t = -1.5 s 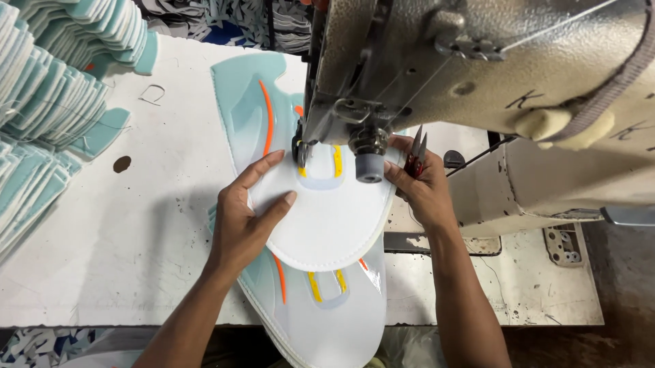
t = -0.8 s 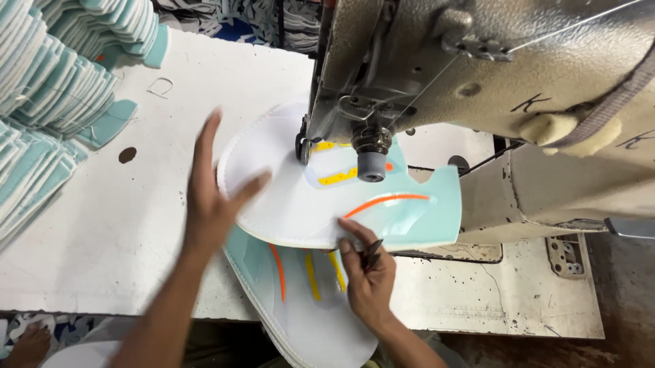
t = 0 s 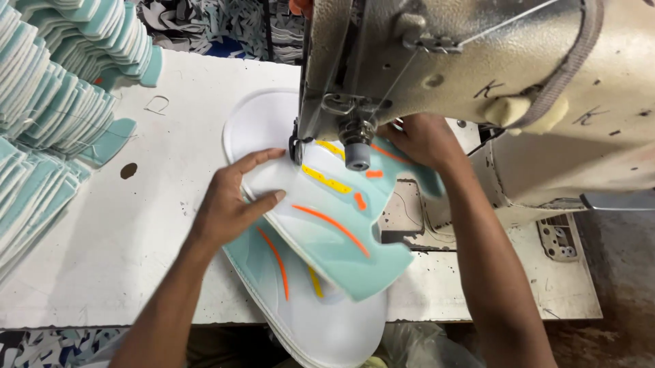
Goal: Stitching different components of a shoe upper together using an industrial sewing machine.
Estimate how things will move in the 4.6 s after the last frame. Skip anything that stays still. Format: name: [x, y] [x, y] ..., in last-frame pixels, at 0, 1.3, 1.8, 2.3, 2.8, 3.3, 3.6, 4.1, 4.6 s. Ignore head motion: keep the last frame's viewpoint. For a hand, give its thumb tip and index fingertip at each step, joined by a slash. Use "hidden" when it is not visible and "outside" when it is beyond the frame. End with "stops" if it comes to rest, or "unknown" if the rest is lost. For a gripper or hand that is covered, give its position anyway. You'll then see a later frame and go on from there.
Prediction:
red-handled thread snips: [395, 125] [425, 175] [383, 272] [397, 262] [415, 249] [407, 227] [402, 217] [395, 181] hidden
mint and white shoe upper: [327, 168] [281, 161] [256, 166] [256, 166] [256, 166] [256, 166] [256, 166] [256, 166] [289, 79]
mint and white shoe upper: [323, 290] [323, 290] [315, 283] outside [310, 256] [311, 217] [309, 204] [308, 190] [310, 183]
left hand: [281, 193]/[279, 151] [206, 178]/[198, 153] [283, 308]/[231, 273] [264, 365]/[228, 328] [262, 216]/[241, 177] [264, 178]/[249, 144] [264, 169]/[251, 135] [233, 159]/[201, 127] [222, 107]/[232, 93]
right hand: [384, 123]/[388, 110] [396, 176]/[394, 172] [359, 274]/[382, 250] [401, 358]/[409, 340] [375, 239]/[380, 219] [367, 221]/[370, 215] [361, 209]/[363, 206] [363, 182]/[364, 182] [364, 151]/[371, 143]

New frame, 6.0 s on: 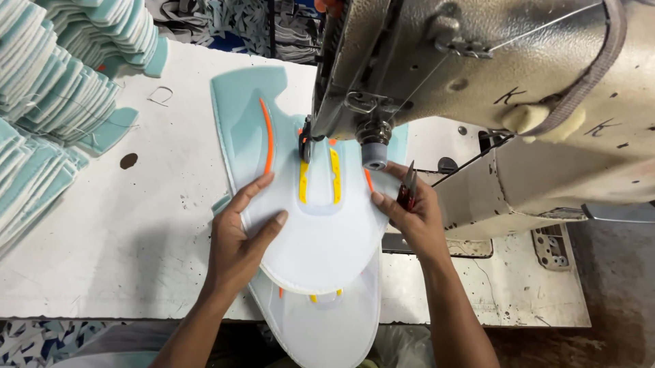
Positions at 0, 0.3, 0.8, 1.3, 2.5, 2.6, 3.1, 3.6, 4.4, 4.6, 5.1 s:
red-handled thread snips: [407, 188] [408, 169] [407, 160] [364, 241] [427, 191] [424, 211] [417, 205] [426, 167] [413, 264] stops
mint and white shoe upper: [319, 179] [322, 164] [328, 150] [337, 161] [329, 183] [324, 186] [322, 165] [318, 147] [311, 128] stops
mint and white shoe upper: [325, 300] [325, 300] [325, 300] [325, 300] [325, 300] [325, 300] [325, 300] [325, 300] [336, 305] [351, 358] [314, 269]
left hand: [286, 217]/[274, 177] [289, 196]/[276, 157] [291, 166]/[281, 127] [253, 153]/[208, 118] [272, 189]/[245, 131] [267, 219]/[237, 161] [263, 187]/[247, 143] [235, 176]/[226, 148] [287, 329]/[236, 287] outside/[234, 357] [269, 238]/[262, 216]
right hand: [374, 196]/[379, 169] [374, 177]/[380, 152] [380, 166]/[381, 148] [338, 234]/[341, 209] [399, 200]/[405, 181] [395, 213]/[402, 195] [387, 197]/[395, 183] [402, 168]/[396, 166] [381, 272]/[388, 257] [393, 312]/[393, 283] [383, 256]/[388, 241]

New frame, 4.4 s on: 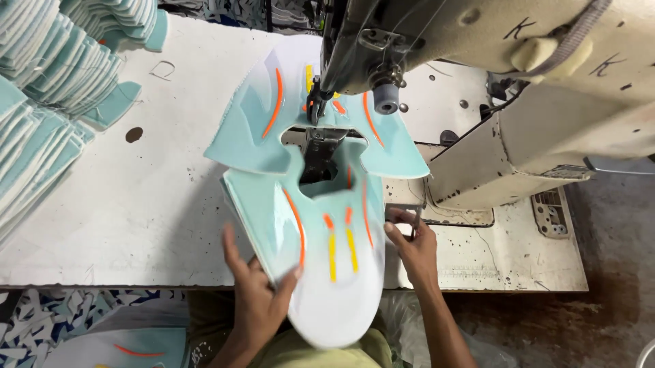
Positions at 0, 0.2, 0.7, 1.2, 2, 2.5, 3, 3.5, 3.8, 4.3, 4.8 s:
red-handled thread snips: [416, 223] [417, 220] [422, 210] [428, 183] [422, 138] [429, 120] [434, 116] [439, 111] [417, 148] [415, 121] [414, 110]
mint and white shoe upper: [315, 92] [315, 92] [315, 92] [315, 92] [315, 92] [292, 65] outside [282, 5] hidden hidden hidden
mint and white shoe upper: [342, 254] [357, 299] [321, 205] [331, 175] [336, 131] [329, 115] [329, 115] [329, 115] [326, 134] [329, 115] [330, 104]
left hand: [295, 276]/[244, 237] [282, 334]/[245, 301] [278, 177]/[272, 157] [287, 151]/[281, 131] [287, 118]/[276, 94] [234, 81]/[240, 78] [219, 7]/[218, 5] [203, 78]/[155, 61] [298, 179]/[284, 141] [302, 156]/[287, 121] [303, 133]/[289, 96]
right hand: [384, 230]/[391, 218] [396, 263]/[396, 240] [388, 204]/[392, 191] [392, 179]/[389, 174] [388, 134]/[384, 138] [415, 130]/[416, 132] [346, 61]/[346, 52] [410, 101]/[418, 83] [387, 153]/[390, 136] [382, 129]/[384, 112] [388, 116]/[388, 102]

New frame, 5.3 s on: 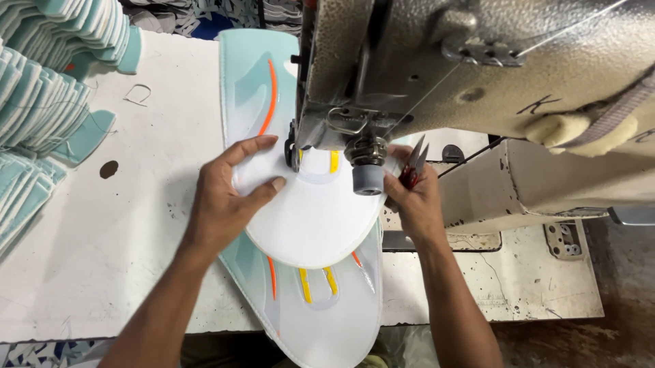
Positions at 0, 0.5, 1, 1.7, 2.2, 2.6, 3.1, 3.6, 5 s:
red-handled thread snips: [414, 165] [375, 253] [409, 289] [425, 173] [425, 215] [424, 198] [423, 163] [396, 271] [424, 269]
mint and white shoe upper: [318, 160] [330, 170] [337, 181] [326, 195] [316, 201] [317, 181] [315, 161] [310, 156] [310, 156]
mint and white shoe upper: [318, 283] [318, 283] [318, 283] [318, 283] [318, 283] [318, 283] [318, 283] [328, 298] [310, 270]
left hand: [282, 184]/[274, 141] [255, 166]/[183, 112] [299, 215]/[278, 176] [268, 181]/[260, 119] [256, 207]/[235, 156] [254, 177]/[232, 128] [232, 151]/[214, 117] [291, 305]/[240, 275] [265, 233]/[261, 204]
right hand: [380, 175]/[381, 157] [342, 247]/[342, 227] [384, 271]/[373, 260] [396, 178]/[401, 162] [389, 212]/[395, 199] [386, 194]/[391, 183] [391, 162]/[393, 153] [369, 275]/[388, 250] [385, 264]/[378, 249]

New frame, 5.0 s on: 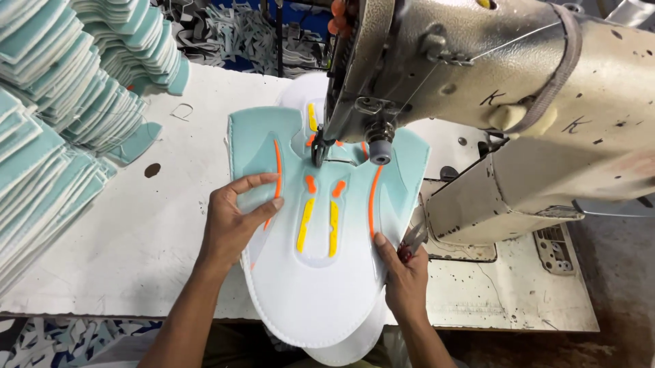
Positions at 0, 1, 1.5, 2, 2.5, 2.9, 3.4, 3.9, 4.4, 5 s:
red-handled thread snips: [411, 241] [409, 190] [399, 160] [406, 176] [414, 192] [420, 205] [402, 183] [407, 159] [404, 186] [336, 252]
mint and white shoe upper: [318, 116] [318, 116] [301, 103] [314, 38] [309, 13] [300, 72] hidden hidden hidden hidden
mint and white shoe upper: [318, 227] [327, 181] [320, 170] [320, 170] [320, 170] [324, 187] [320, 177] [330, 155] [331, 152] [339, 159]
left hand: [282, 202]/[279, 181] [285, 164]/[268, 136] [246, 118]/[249, 114] [261, 58]/[256, 34] [238, 56]/[220, 40] [281, 224]/[261, 176] [298, 216]/[283, 179] [308, 186]/[295, 152] [298, 167]/[300, 132] [312, 215]/[284, 177]
right hand: [379, 235]/[374, 227] [383, 183]/[378, 189] [401, 166]/[402, 155] [351, 121]/[353, 118] [354, 117]/[352, 109] [397, 208]/[404, 173] [375, 188]/[374, 168] [381, 166]/[381, 149] [370, 192]/[371, 180] [324, 248]/[322, 224]

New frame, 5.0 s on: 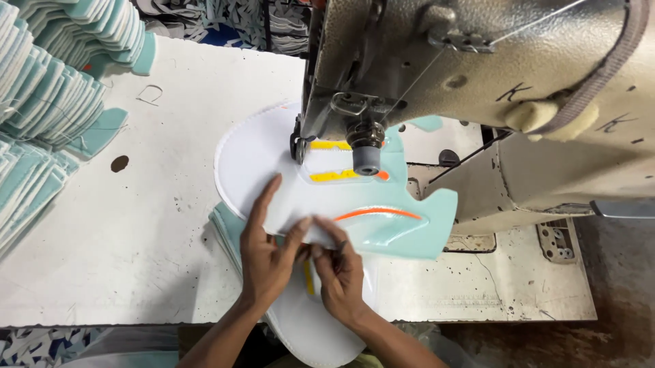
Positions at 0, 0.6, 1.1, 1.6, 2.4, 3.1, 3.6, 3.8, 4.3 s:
red-handled thread snips: [333, 258] [414, 110] [419, 203] [417, 207] [425, 155] [405, 269] [439, 272] [419, 267] [418, 245]
mint and white shoe upper: [332, 162] [334, 158] [324, 189] [319, 189] [316, 149] [298, 157] stops
mint and white shoe upper: [315, 278] [315, 278] [315, 278] [315, 278] [315, 278] [328, 295] [323, 301] [300, 312] [308, 263]
left hand: [303, 222]/[271, 179] [278, 182]/[276, 138] [257, 237]/[225, 179] [242, 207]/[230, 166] [218, 168]/[210, 138] [288, 302]/[251, 267] [266, 259]/[251, 227] [263, 244]/[252, 214] [269, 213]/[256, 185]
right hand: [320, 253]/[317, 226] [402, 118]/[405, 107] [390, 206]/[395, 195] [386, 206]/[390, 196] [404, 156]/[397, 164] [373, 275]/[394, 256] [408, 275]/[412, 265] [382, 262]/[384, 239] [380, 238]/[381, 222]

